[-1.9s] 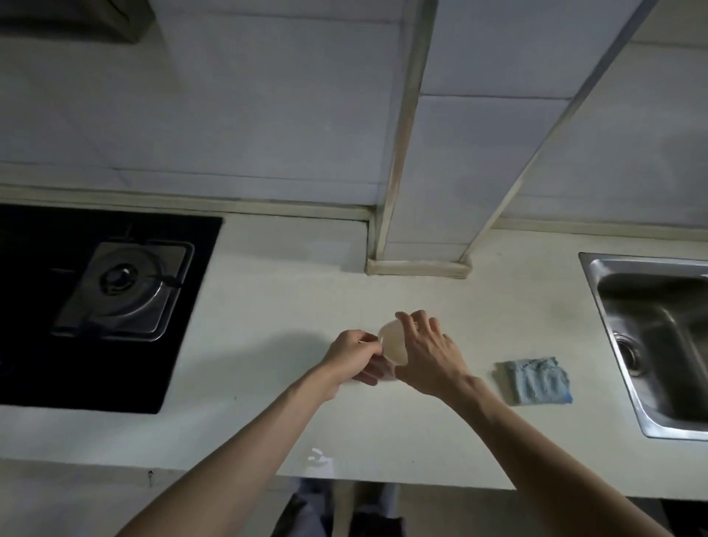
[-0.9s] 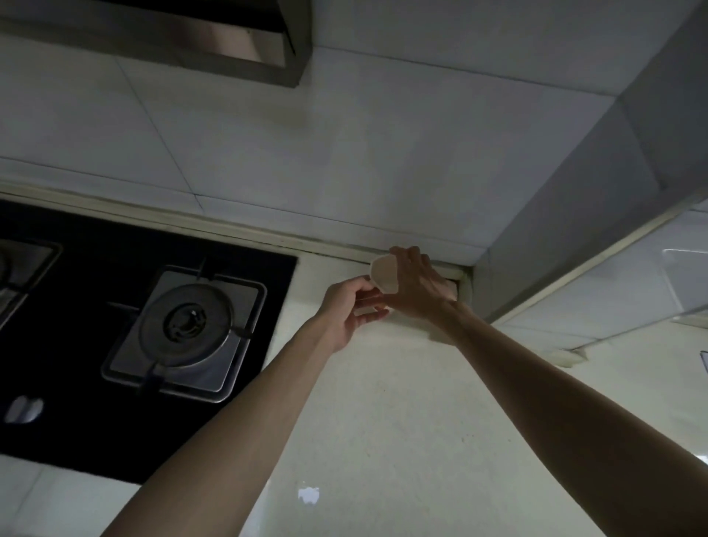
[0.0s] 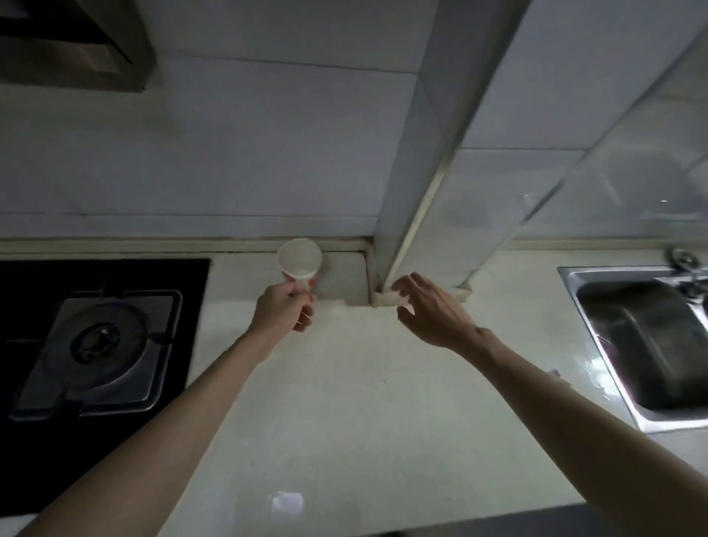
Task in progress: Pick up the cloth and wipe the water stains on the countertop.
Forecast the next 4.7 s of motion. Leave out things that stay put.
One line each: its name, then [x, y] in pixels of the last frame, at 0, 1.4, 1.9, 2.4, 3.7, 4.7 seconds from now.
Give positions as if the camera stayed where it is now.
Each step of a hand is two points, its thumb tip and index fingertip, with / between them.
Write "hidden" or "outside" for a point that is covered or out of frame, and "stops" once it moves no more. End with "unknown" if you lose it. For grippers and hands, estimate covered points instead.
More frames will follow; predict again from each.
folded blue-grey cloth: [560, 379] [588, 438] [640, 516] [664, 470] [562, 263] [521, 269]
left hand: [303, 302]/[312, 305] outside/[540, 506] outside/[545, 515] [600, 482]/[584, 465] [552, 377]/[529, 358] [550, 385]/[534, 359]
right hand: [400, 305]/[395, 288] [578, 484]/[551, 431] outside/[597, 494] [635, 505]/[620, 451] [537, 291]/[534, 260] [507, 304]/[492, 272]

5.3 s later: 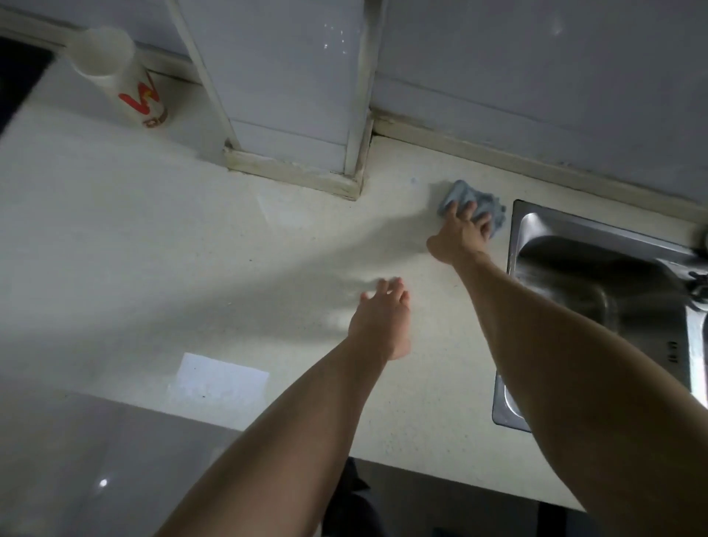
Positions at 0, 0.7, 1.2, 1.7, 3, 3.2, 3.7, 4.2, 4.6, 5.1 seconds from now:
folded blue-grey cloth: [473, 207] [472, 230] [441, 232] [407, 246] [485, 317] [486, 330] [328, 334] [460, 415] [316, 401] [461, 463]
left hand: [394, 329]/[402, 287] [392, 330]/[401, 291] [372, 368]/[373, 337] [354, 402]/[355, 376] [339, 433]/[342, 409] [338, 436]/[344, 405] [288, 460]/[298, 424] [285, 466]/[294, 439] [270, 473]/[285, 429] [277, 482]/[280, 453]
right hand: [436, 240]/[456, 197] [450, 275]/[456, 225] [402, 269]/[421, 223] [392, 295]/[388, 243] [460, 366]/[464, 315] [448, 367]/[468, 323] [327, 389]/[310, 334] [420, 452]/[441, 401] [291, 449]/[298, 393] [441, 519]/[444, 449]

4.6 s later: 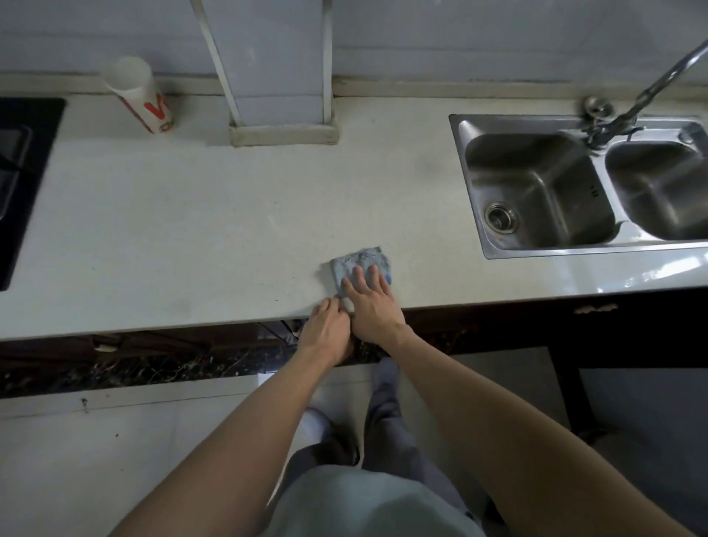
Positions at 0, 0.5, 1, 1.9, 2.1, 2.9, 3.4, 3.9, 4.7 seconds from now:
folded blue-grey cloth: [361, 271] [473, 278] [447, 291] [313, 271] [313, 249] [313, 151] [237, 155] [324, 165] [310, 221]
left hand: [346, 328]/[344, 305] [353, 331]/[347, 321] [350, 340]/[342, 323] [272, 317]/[272, 290] [272, 299]/[272, 272] [258, 258]/[263, 258] [259, 261]/[269, 252] [259, 263]/[266, 251] [207, 323]/[217, 304]
right hand: [355, 309]/[346, 274] [473, 319]/[459, 278] [428, 328]/[430, 287] [301, 314]/[298, 270] [306, 287]/[302, 247] [293, 180]/[300, 151] [229, 192]/[221, 159] [316, 204]/[311, 168] [302, 260]/[301, 224]

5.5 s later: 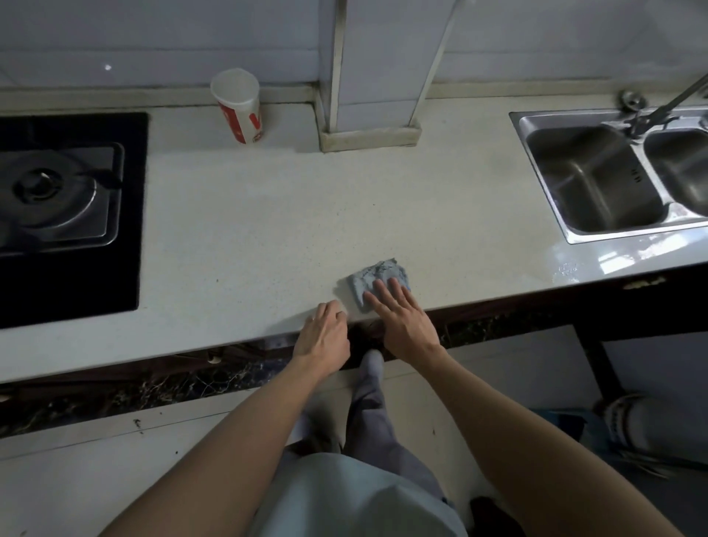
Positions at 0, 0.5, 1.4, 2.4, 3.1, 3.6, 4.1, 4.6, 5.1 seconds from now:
folded blue-grey cloth: [379, 282] [373, 299] [311, 206] [294, 109] [293, 182] [289, 288] [253, 315] [249, 290] [250, 202]
left hand: [343, 331]/[342, 314] [315, 337]/[314, 321] [284, 254]/[285, 241] [278, 225]/[277, 203] [249, 288]/[252, 283] [214, 359]/[219, 341] [203, 367]/[210, 332] [203, 327]/[206, 330] [211, 258]/[221, 239]
right hand: [392, 323]/[369, 286] [351, 333]/[360, 292] [304, 247]/[295, 207] [283, 147]/[275, 102] [283, 224]/[277, 184] [281, 336]/[276, 288] [226, 366]/[236, 312] [236, 337]/[233, 289] [241, 247]/[233, 204]

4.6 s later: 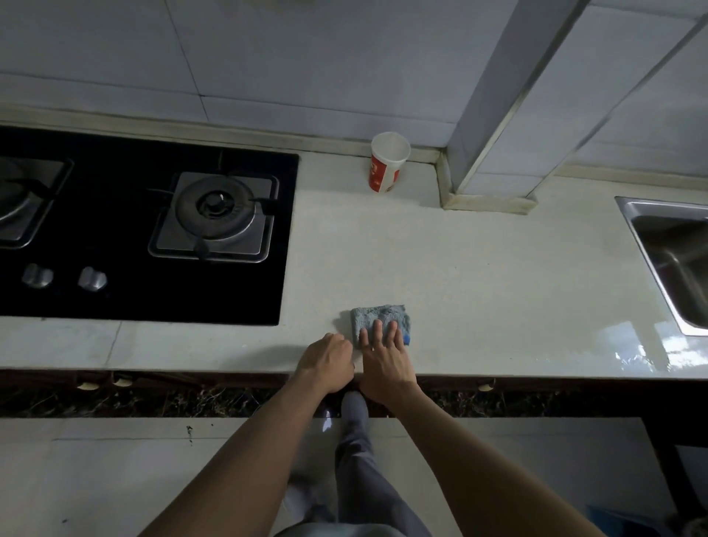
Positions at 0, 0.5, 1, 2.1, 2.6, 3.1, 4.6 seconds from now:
folded blue-grey cloth: [381, 326] [385, 244] [384, 202] [341, 163] [326, 166] [317, 203] [306, 321]
left hand: [344, 354]/[341, 357] [350, 290]/[356, 274] [342, 281]/[341, 281] [335, 288]/[341, 278] [334, 281]/[342, 264] [323, 326]/[325, 317] [264, 382]/[270, 360]
right hand: [364, 368]/[365, 322] [372, 284]/[368, 244] [370, 235]/[369, 206] [322, 188]/[329, 168] [325, 198]/[313, 170] [312, 239]/[302, 212] [295, 371]/[290, 320]

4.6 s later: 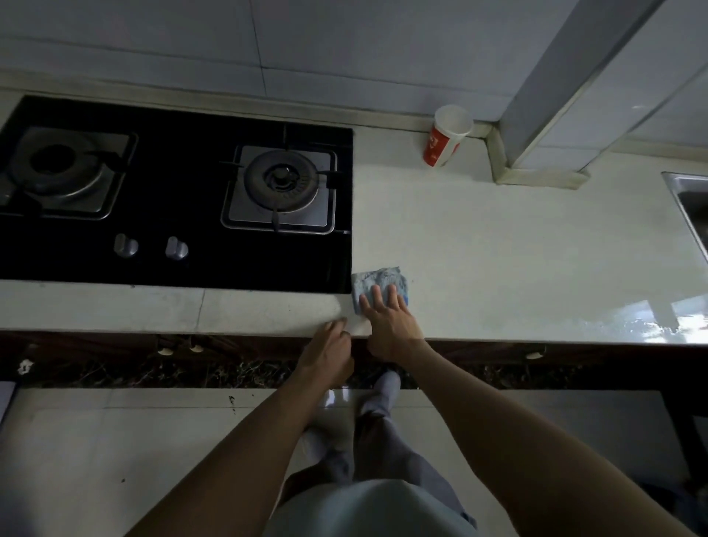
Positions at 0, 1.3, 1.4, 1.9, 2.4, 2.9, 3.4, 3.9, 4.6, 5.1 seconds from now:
folded blue-grey cloth: [379, 289] [382, 274] [383, 260] [386, 193] [411, 197] [419, 286] [467, 319] [463, 319] [519, 318] [458, 254]
left hand: [347, 345]/[346, 325] [349, 330]/[351, 328] [354, 327]/[357, 318] [378, 305]/[376, 280] [386, 303]/[383, 289] [388, 331]/[389, 312] [389, 342]/[391, 332] [411, 338]/[414, 326] [424, 330]/[424, 320] [440, 312]/[433, 310]
right hand: [371, 336]/[363, 289] [375, 317]/[367, 275] [376, 302]/[367, 263] [381, 226]/[369, 197] [409, 232]/[395, 200] [417, 326]/[405, 285] [466, 357]/[455, 315] [449, 355]/[448, 315] [492, 331]/[505, 308] [445, 283]/[441, 254]

